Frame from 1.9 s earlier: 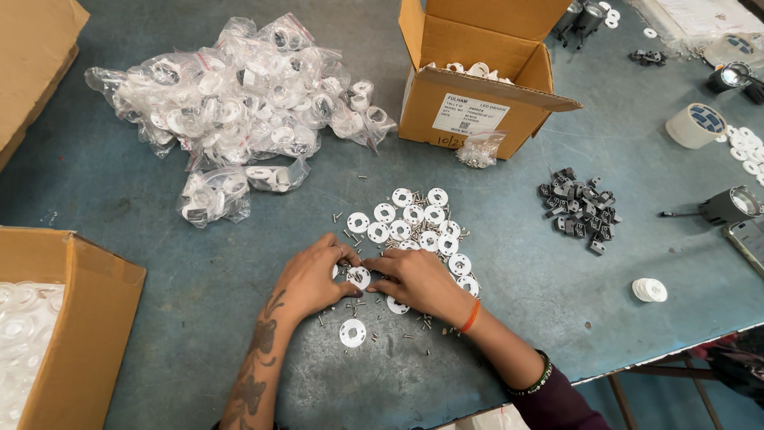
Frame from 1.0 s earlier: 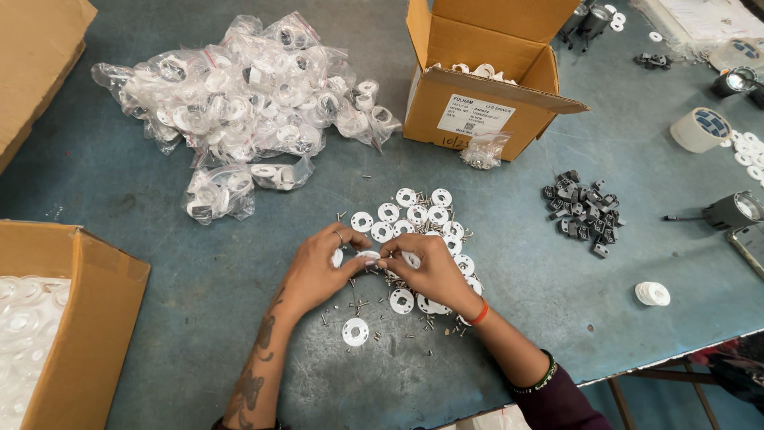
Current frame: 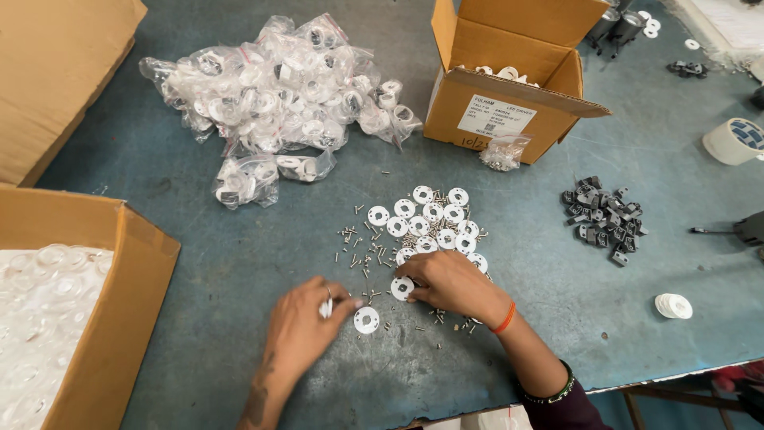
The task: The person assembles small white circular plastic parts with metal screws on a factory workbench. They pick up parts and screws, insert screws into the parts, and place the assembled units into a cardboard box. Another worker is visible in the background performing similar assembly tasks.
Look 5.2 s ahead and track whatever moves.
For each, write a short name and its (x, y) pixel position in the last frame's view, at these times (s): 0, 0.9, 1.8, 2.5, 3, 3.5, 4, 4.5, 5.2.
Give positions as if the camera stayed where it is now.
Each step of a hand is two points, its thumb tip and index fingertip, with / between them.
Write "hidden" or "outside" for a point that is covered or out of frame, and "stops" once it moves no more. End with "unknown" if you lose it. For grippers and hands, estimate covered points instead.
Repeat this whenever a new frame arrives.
stack of white plastic discs: (326, 308) (358, 326) (345, 256) (340, 246) (345, 253) (383, 269) (391, 278) (372, 262) (382, 270)
white plastic disc: (402, 288) (393, 286) (394, 281) (386, 267) (429, 241) (417, 256) hidden hidden hidden
left hand: (358, 304)/(347, 299) (377, 334)/(362, 311) (347, 233)/(354, 233) (338, 218)/(342, 231) (342, 223)/(347, 227) (379, 238)/(399, 241) (383, 245)/(407, 242) (358, 230)/(383, 229) (371, 241)/(393, 239)
right hand: (409, 299)/(396, 276) (398, 297)/(383, 275) (396, 296)/(388, 272) (392, 278)/(381, 261) (405, 229)/(402, 229) (393, 250)/(393, 239) (381, 261)/(378, 237) (388, 277)/(369, 234) (407, 252)/(385, 219)

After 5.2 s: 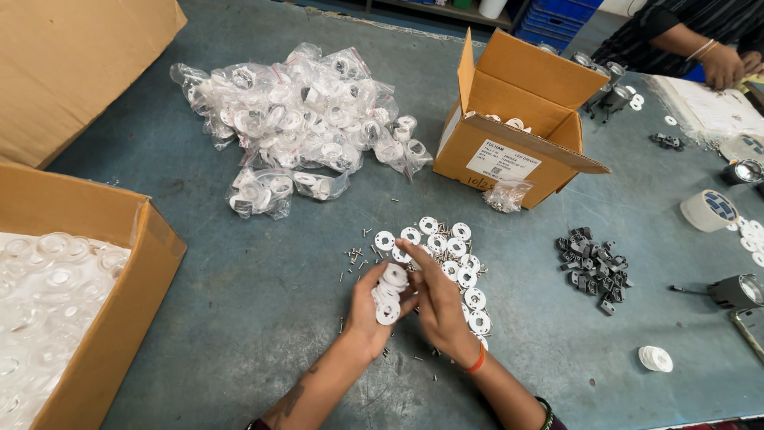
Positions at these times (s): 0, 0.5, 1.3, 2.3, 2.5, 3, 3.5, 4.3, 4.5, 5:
stack of white plastic discs: (389, 294) (379, 280) (390, 284) (388, 275) (389, 284) (401, 293) (397, 294) (397, 302) (377, 294) (387, 291)
left hand: (381, 264)/(402, 264) (363, 250)/(386, 245) (389, 264)/(399, 257) (392, 265)/(403, 256) (398, 284)/(404, 259) (411, 299)/(409, 252) (411, 303)/(403, 247) (406, 309)/(408, 247) (397, 304)/(392, 241) (389, 298)/(392, 236)
right hand: (420, 277)/(403, 244) (380, 319)/(386, 278) (402, 290)/(404, 263) (401, 299)/(406, 257) (394, 309)/(392, 258) (393, 311)/(388, 273) (393, 313)/(383, 276) (391, 319)/(378, 278) (390, 315)/(376, 282) (400, 316)/(384, 277)

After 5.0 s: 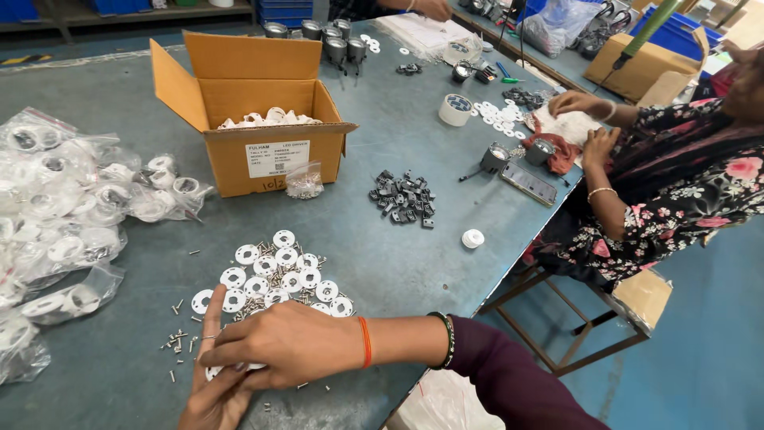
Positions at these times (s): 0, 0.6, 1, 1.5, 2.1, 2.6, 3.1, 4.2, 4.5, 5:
stack of white plastic discs: (229, 368) (236, 357) (267, 354) (457, 204) (462, 210) stops
small bunch of white plastic discs: hidden hidden hidden hidden hidden hidden hidden (346, 272) (344, 272) (339, 259)
left hand: (244, 367)/(217, 300) (255, 369)/(221, 294) (268, 364)/(233, 291) (245, 343)/(226, 293) (252, 336)/(249, 300) (182, 333)/(182, 312) (235, 340)/(225, 322) (237, 331)/(237, 307) (285, 333)/(275, 319) (305, 334)/(282, 320)
right hand: (250, 386)/(207, 364) (253, 391)/(219, 376) (279, 372)/(243, 354) (463, 216)/(452, 201) (464, 226)/(453, 203) (441, 200)/(438, 174) (303, 298)/(293, 273) (335, 300)/(336, 279) (333, 300)/(339, 283) (329, 245)/(323, 249)

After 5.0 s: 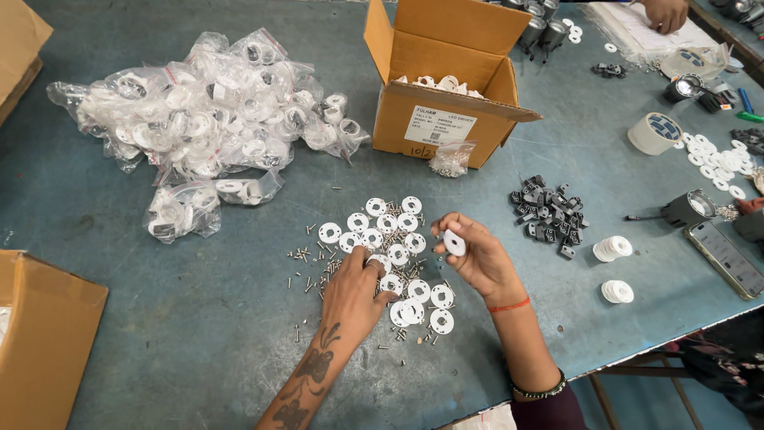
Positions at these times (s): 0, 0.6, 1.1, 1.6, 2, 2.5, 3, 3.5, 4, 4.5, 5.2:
handful of white plastic discs: hidden hidden hidden (393, 290) (352, 268) (360, 278) (382, 297) (403, 317) (401, 306) (362, 273) (344, 278)
small bunch of white plastic discs: (454, 242) (443, 270) (432, 275) (450, 246) (468, 268) (460, 288) (494, 292) (469, 328) (461, 302) (423, 266) hidden
left hand: (394, 298)/(379, 276) (394, 296)/(380, 276) (393, 297)/(382, 271) (397, 298)/(383, 285) (355, 264)/(356, 267) (376, 265)/(377, 265) (411, 328)/(399, 306) (408, 326)/(397, 305) (408, 314)/(401, 300) (362, 258)/(372, 253) (325, 250)/(351, 233)
right hand: (449, 225)/(441, 227) (419, 294)/(428, 272) (412, 301)/(426, 282) (440, 238)/(431, 236) (447, 274)/(442, 263) (437, 306)/(432, 286) (504, 278)/(494, 274) (437, 338)/(434, 309) (443, 304)/(443, 304) (431, 242)/(417, 240) (317, 239)/(324, 226)

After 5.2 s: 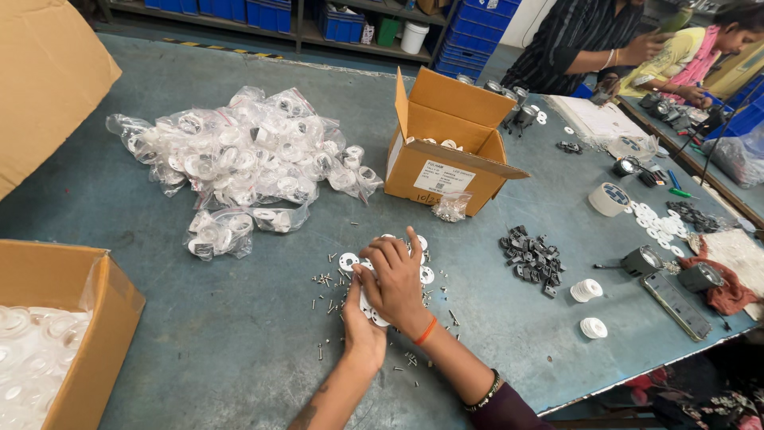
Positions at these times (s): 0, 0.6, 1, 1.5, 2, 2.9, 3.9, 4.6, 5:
handful of white plastic discs: (371, 305) (337, 286) (315, 275) (284, 273) (309, 293) stops
small bunch of white plastic discs: hidden (418, 244) (434, 245) (432, 247) (429, 250) hidden (448, 250) (456, 248) (431, 252)
left hand: (351, 280)/(372, 267) (328, 260)/(337, 261) (299, 252)/(314, 252) (270, 245)/(283, 250) (306, 266)/(311, 268) (309, 265)/(313, 270) (309, 266)/(314, 269) (309, 266)/(314, 269) (302, 260)/(304, 269)
right hand: (357, 266)/(363, 255) (417, 248)/(418, 227) (432, 243)/(432, 232) (417, 273)/(413, 250) (426, 251)/(422, 252) (433, 282)/(443, 270) (448, 238)/(444, 244) (452, 227)/(447, 237) (411, 250)/(411, 248)

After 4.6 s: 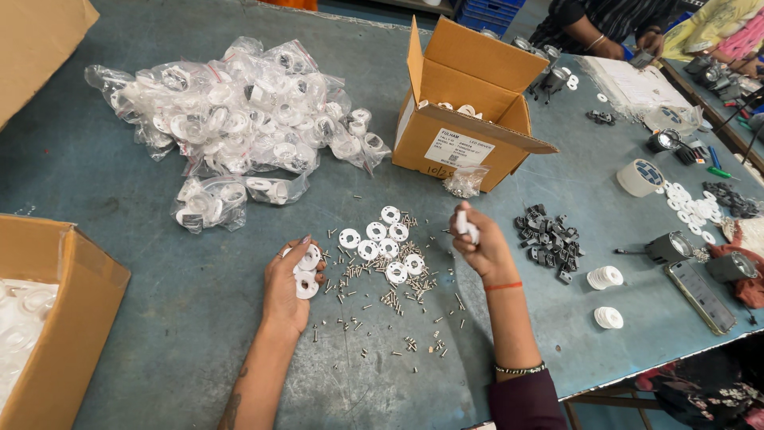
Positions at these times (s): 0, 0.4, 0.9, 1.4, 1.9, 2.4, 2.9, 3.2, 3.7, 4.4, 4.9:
handful of white plastic discs: (306, 271) (300, 272) (238, 267) (255, 269) (255, 268) (208, 265) (211, 268) (217, 269) stops
small bunch of white plastic discs: (466, 227) (439, 230) (442, 255) (444, 256) (444, 250) (474, 230) (425, 258) (420, 265) (416, 267) (423, 258) (442, 240)
left hand: (305, 241)/(310, 245) (296, 236)/(299, 244) (213, 247)/(230, 242) (233, 238)/(254, 242) (234, 237)/(255, 242) (170, 250)/(195, 239) (174, 246)/(198, 249) (185, 245)/(206, 249) stops
right hand: (463, 204)/(457, 215) (417, 227)/(417, 224) (422, 275)/(422, 256) (423, 277)/(422, 250) (420, 262)/(425, 253) (475, 212)/(468, 214) (403, 276)/(402, 259) (396, 288)/(390, 259) (395, 286)/(394, 260) (396, 267)/(400, 261) (443, 217)/(431, 217)

